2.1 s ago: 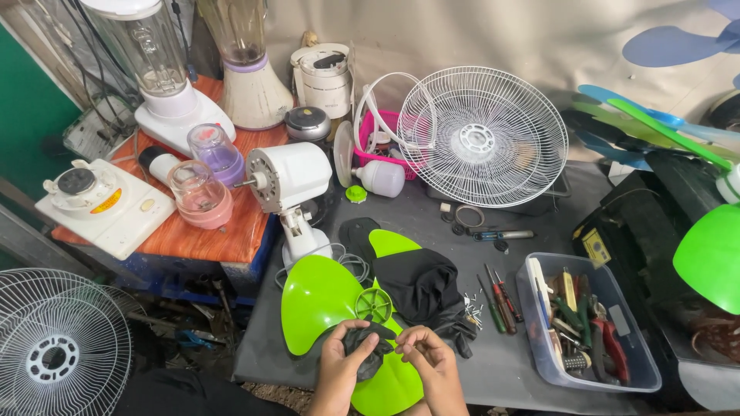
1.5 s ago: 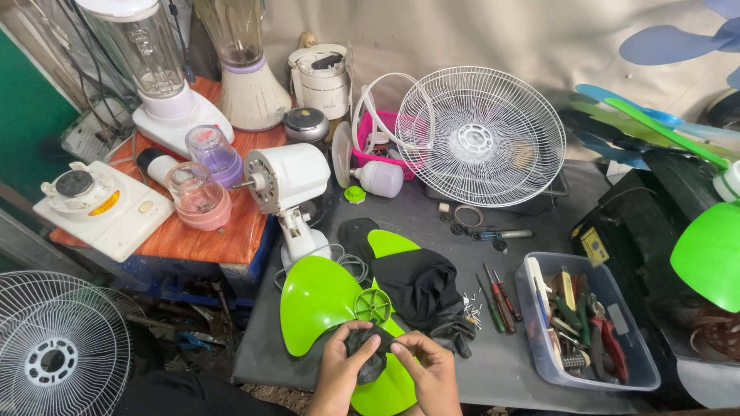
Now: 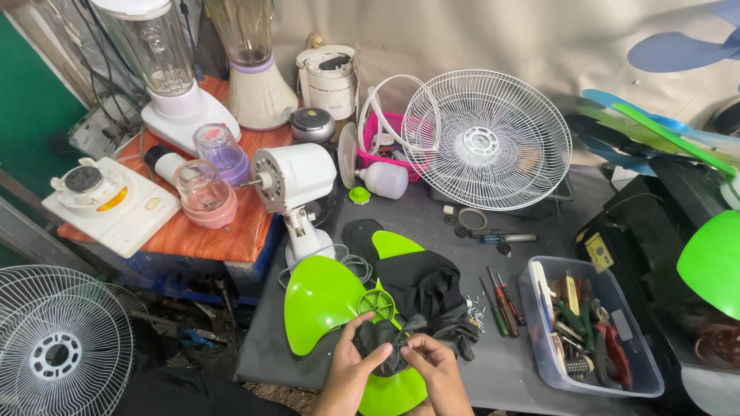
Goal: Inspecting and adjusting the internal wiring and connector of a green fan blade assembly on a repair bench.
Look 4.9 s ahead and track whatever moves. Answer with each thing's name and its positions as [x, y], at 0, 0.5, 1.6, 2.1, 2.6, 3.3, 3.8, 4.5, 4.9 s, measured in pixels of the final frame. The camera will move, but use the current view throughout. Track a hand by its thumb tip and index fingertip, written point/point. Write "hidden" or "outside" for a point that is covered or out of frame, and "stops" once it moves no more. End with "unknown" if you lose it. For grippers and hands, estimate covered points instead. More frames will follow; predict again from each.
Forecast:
left hand: [390, 341]/[376, 313] [384, 340]/[377, 318] [395, 347]/[381, 322] [391, 344]/[386, 323] [394, 349]/[388, 322] [384, 340]/[375, 320] [386, 341]/[381, 322] [383, 339]/[380, 323] [380, 339]/[374, 325]
right hand: [402, 347]/[407, 354] [393, 353]/[398, 357] [420, 331]/[417, 342] [419, 330]/[415, 345] [412, 332]/[407, 346] [401, 347]/[399, 343] [399, 348]/[396, 340] [401, 344]/[400, 343] [401, 346]/[397, 346]

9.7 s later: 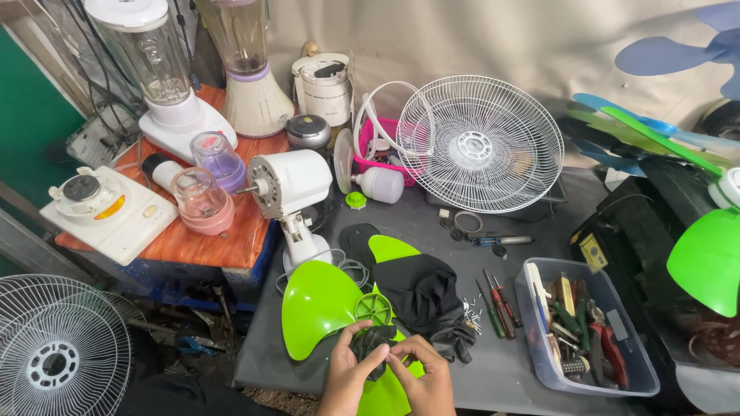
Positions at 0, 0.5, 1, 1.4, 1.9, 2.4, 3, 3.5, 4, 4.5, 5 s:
right hand: [388, 354]/[389, 358] [388, 357]/[392, 363] [393, 353]/[391, 355] [393, 353]/[392, 357] [402, 358]/[404, 365] [398, 350]/[397, 356] [398, 351]/[397, 357] [398, 348]/[395, 351] [386, 358]/[388, 365] [393, 351]/[390, 357] [391, 354]/[392, 360]

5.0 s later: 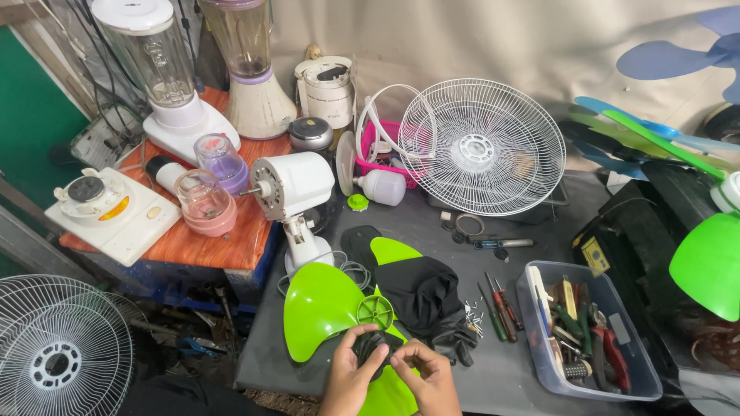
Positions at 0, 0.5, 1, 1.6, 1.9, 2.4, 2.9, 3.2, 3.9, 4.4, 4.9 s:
small crumpled black cloth: [376, 349] [377, 353] [378, 352] [373, 348] [375, 349] [368, 346] [371, 346] [376, 348] [390, 341] stops
left hand: [386, 343]/[381, 328] [385, 346]/[381, 332] [384, 345]/[380, 329] [388, 345]/[380, 328] [387, 346]/[383, 330] [374, 338]/[371, 325] [379, 342]/[369, 330] [370, 338]/[361, 324] [387, 347]/[394, 334] [384, 349]/[386, 355] [385, 347]/[387, 356]
right hand: [392, 356]/[394, 362] [394, 351]/[395, 360] [397, 351]/[398, 357] [393, 353]/[393, 362] [397, 357]/[397, 364] [410, 348]/[409, 357] [391, 357]/[393, 357] [410, 349]/[410, 349] [395, 355]/[397, 359] stops

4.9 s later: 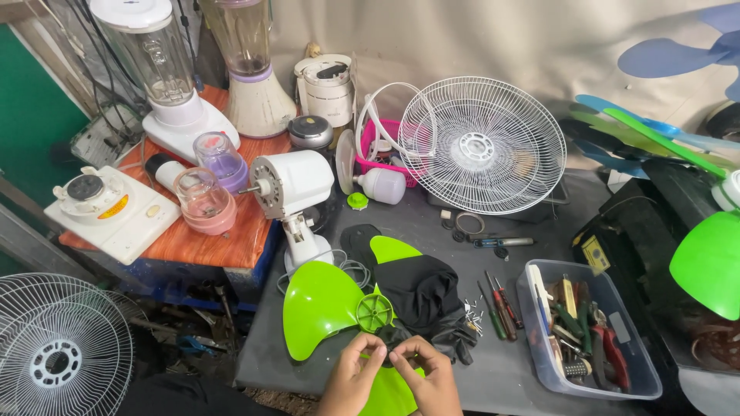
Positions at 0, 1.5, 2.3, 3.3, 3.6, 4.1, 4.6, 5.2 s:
small crumpled black cloth: [391, 341] [389, 348] [389, 353] [390, 355] stops

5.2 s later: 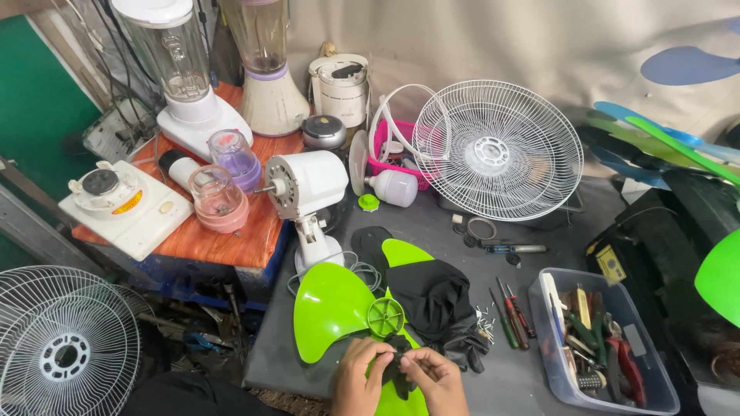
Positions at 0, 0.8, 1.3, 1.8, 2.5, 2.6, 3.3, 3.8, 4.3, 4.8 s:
right hand: [404, 360]/[403, 360] [407, 356]/[407, 354] [403, 358]/[402, 358] [405, 356]/[401, 352] [408, 356]/[402, 361] [408, 357]/[404, 362] [411, 356]/[408, 362] [417, 351]/[416, 348] [409, 357]/[406, 359] [398, 360]/[400, 366]

